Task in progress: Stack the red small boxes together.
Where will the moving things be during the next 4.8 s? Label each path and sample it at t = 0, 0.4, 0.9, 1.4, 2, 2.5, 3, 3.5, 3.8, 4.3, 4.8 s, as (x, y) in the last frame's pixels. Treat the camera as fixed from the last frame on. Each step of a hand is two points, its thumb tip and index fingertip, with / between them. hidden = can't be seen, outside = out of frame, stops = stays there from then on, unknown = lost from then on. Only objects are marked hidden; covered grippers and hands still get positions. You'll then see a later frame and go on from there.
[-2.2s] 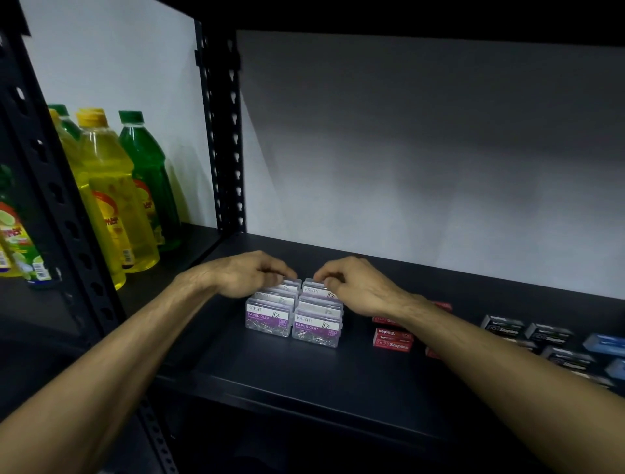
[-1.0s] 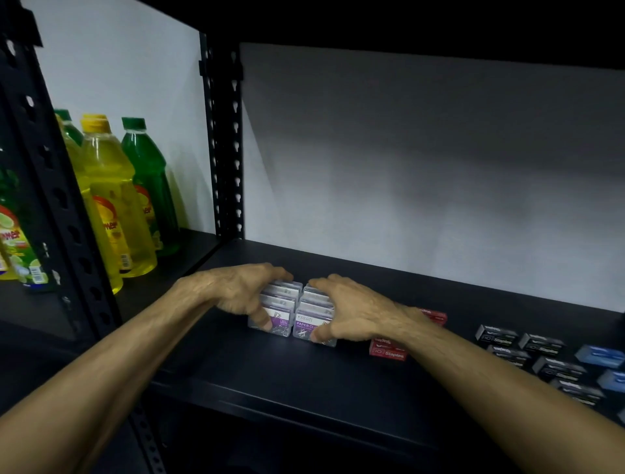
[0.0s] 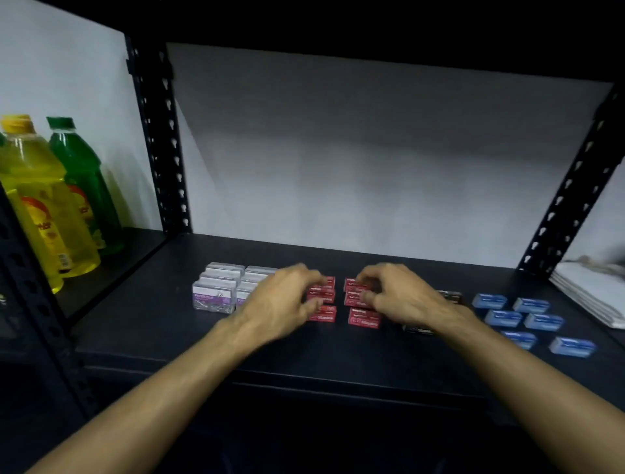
small red staple box: (364, 319) (355, 317) (345, 320) (346, 320) (352, 322) (352, 322) (352, 322) (352, 322) (352, 322) (352, 322) (345, 323)
small red staple box: (321, 296) (321, 296) (321, 296) (321, 296) (321, 296) (323, 296) (323, 298) (326, 299) (325, 299) (323, 310) (323, 311)
small red staple box: (355, 300) (355, 300) (355, 300) (355, 300) (355, 300) (355, 298) (351, 298) (347, 298) (347, 298) (347, 311) (349, 311)
left hand: (323, 296)/(326, 275) (319, 310)/(327, 297) (317, 312)/(325, 302) (319, 314)/(326, 303) (326, 307)/(324, 287) (324, 287)/(329, 277) (321, 291)/(326, 288) (325, 293)/(329, 292) (328, 289)/(332, 295) (325, 299)/(334, 302) (325, 323)/(329, 309)
right hand: (360, 295)/(355, 283) (363, 316)/(355, 306) (351, 317)/(343, 306) (351, 316)/(343, 305) (349, 314)/(347, 300) (360, 290)/(354, 282) (356, 293)/(349, 293) (352, 293)/(342, 295) (349, 288)/(339, 292) (351, 298)/(340, 303) (346, 326)/(344, 313)

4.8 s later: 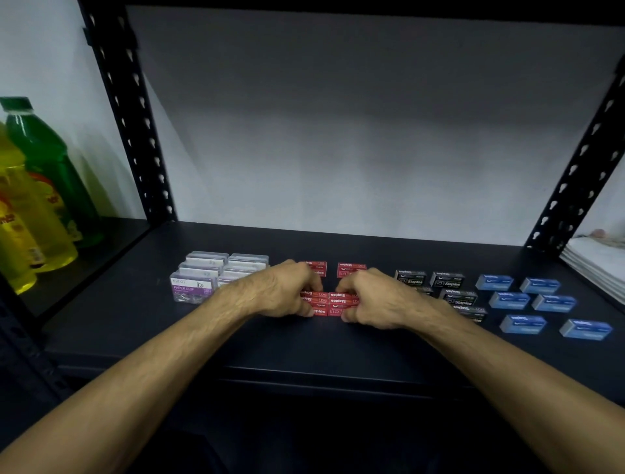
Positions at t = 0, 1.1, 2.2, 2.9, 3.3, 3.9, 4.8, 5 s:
small red staple box: (316, 268) (316, 268) (317, 268) (321, 274) (320, 283) stops
small red staple box: (350, 269) (350, 269) (344, 270) (338, 274) (337, 284) (335, 288) (338, 286) (342, 286)
left hand: (315, 312)/(321, 297) (316, 305)/(320, 291) (313, 266)/(319, 266) (321, 270)/(327, 270) (319, 273)/(326, 279) (327, 272)/(325, 282) (315, 307)/(323, 285) (326, 308)/(333, 259)
right hand: (338, 315)/(337, 301) (336, 310)/(337, 301) (352, 263)/(343, 268) (341, 266)/(333, 274) (344, 273)/(333, 284) (333, 278)/(329, 285) (338, 309)/(333, 292) (339, 309)/(335, 267)

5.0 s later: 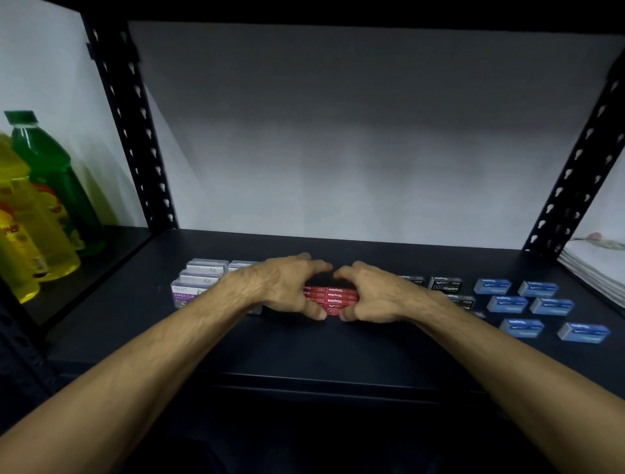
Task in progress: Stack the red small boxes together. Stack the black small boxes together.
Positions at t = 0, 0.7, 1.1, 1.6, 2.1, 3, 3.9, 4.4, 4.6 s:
small black staple box: hidden (423, 319) (420, 317) (414, 313) (413, 313) (407, 314) (407, 314) (412, 314) (412, 313)
small black staple box: hidden (457, 319) (455, 318) (437, 316) (432, 315) (440, 317) (440, 317) (430, 315) (430, 315)
small black staple box: (463, 302) (463, 302) (463, 302) hidden hidden (444, 300) (434, 305) stops
left hand: (325, 314)/(331, 265) (421, 311)/(417, 291) (420, 315)/(421, 300) (411, 310)/(412, 299) (415, 310)/(411, 295) (416, 294)/(419, 291) (421, 297)/(414, 300) (410, 315)/(412, 303) (409, 316)/(411, 303)
right hand: (337, 314)/(333, 272) (471, 310)/(455, 298) (472, 312)/(458, 307) (450, 313)/(433, 304) (440, 310)/(430, 296) (452, 292)/(442, 299) (438, 303)/(425, 296) (434, 318)/(424, 307) (434, 319)/(425, 307)

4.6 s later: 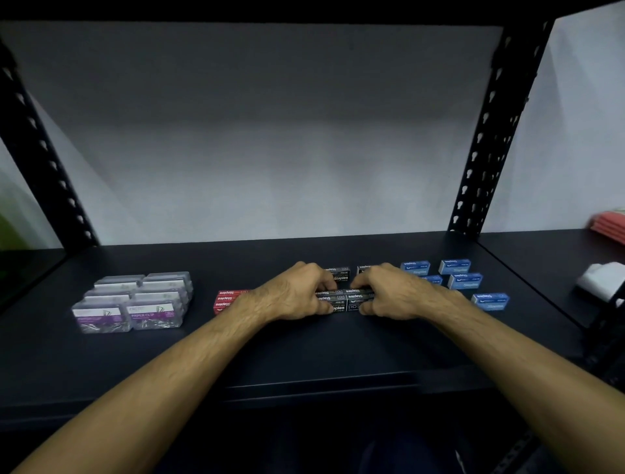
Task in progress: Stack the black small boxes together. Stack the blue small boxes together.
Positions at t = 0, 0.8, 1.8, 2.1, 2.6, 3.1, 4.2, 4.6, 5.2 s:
small black staple box: (338, 274) (341, 274) (337, 284) (335, 288) (330, 289) stops
small black staple box: (363, 270) (365, 272) (352, 283) (350, 287) (354, 287) stops
small blue staple box: (431, 307) (431, 307) (431, 307) (431, 307) (431, 307) (431, 307) (431, 307) (431, 307) (446, 307)
left hand: (333, 308)/(336, 295) (337, 271)/(339, 265) (332, 279)/(336, 281) (328, 281)/(334, 287) (332, 308)/(338, 285) (329, 306)/(336, 288) (341, 300)/(337, 259) (349, 253)/(342, 241) (444, 299)/(438, 283)
right hand: (357, 308)/(350, 297) (383, 268)/(371, 273) (359, 273)/(357, 286) (361, 277)/(356, 291) (358, 312)/(347, 292) (357, 310)/(346, 293) (359, 311)/(345, 266) (378, 278)/(375, 243) (499, 302)/(481, 285)

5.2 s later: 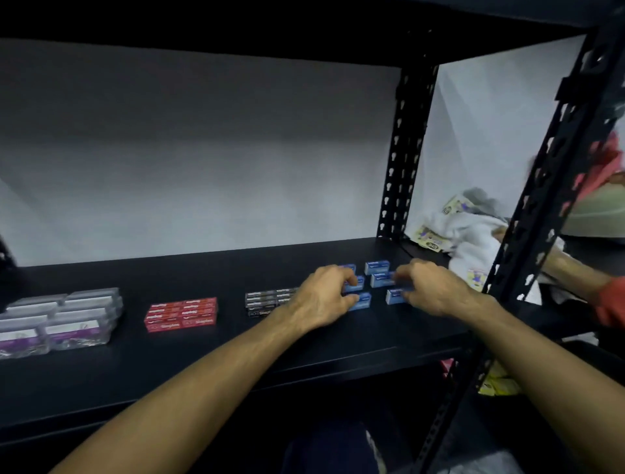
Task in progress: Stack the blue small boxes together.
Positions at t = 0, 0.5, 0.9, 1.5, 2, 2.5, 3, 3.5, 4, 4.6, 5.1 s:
small blue staple box: (359, 301) (359, 301) (355, 300) (350, 302) (350, 302) (350, 302) (350, 302) (350, 302) (350, 304) (350, 300) (344, 301)
small blue staple box: (395, 296) (384, 298) (373, 300) (378, 300) (378, 300) (378, 300) (378, 300) (378, 300) (371, 301) (365, 298) (369, 295)
small blue staple box: (383, 280) (383, 280) (383, 280) (377, 280) (380, 280) (374, 284) (372, 285) (372, 289) (374, 291) (368, 289) (369, 287)
left hand: (358, 295)/(355, 282) (357, 300)/(357, 290) (355, 299)/(355, 289) (356, 275)/(351, 270) (357, 280)/(356, 277) (353, 280)/(355, 279) (353, 275)/(357, 282) (354, 281)/(357, 284) (362, 292)/(358, 288) (351, 298)/(349, 291) (360, 286)/(348, 277)
right hand: (404, 294)/(392, 281) (390, 296)/(380, 292) (376, 296)/(368, 294) (382, 276)/(374, 273) (390, 271)/(376, 270) (378, 273)/(368, 279) (376, 274)/(365, 279) (375, 277)/(365, 287) (373, 298)/(365, 292) (369, 297)/(359, 292) (367, 291)/(359, 280)

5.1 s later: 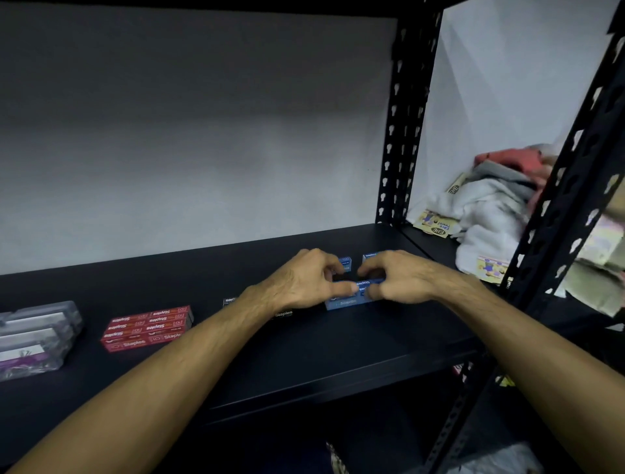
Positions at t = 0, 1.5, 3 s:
small blue staple box: (345, 264) (337, 270) (338, 283)
small blue staple box: (369, 258) (358, 265) (362, 279)
left hand: (357, 285)/(344, 274) (337, 261)/(340, 264) (346, 299)/(343, 286)
right hand: (365, 291)/(356, 276) (361, 254)/(348, 262) (367, 302)/(353, 284)

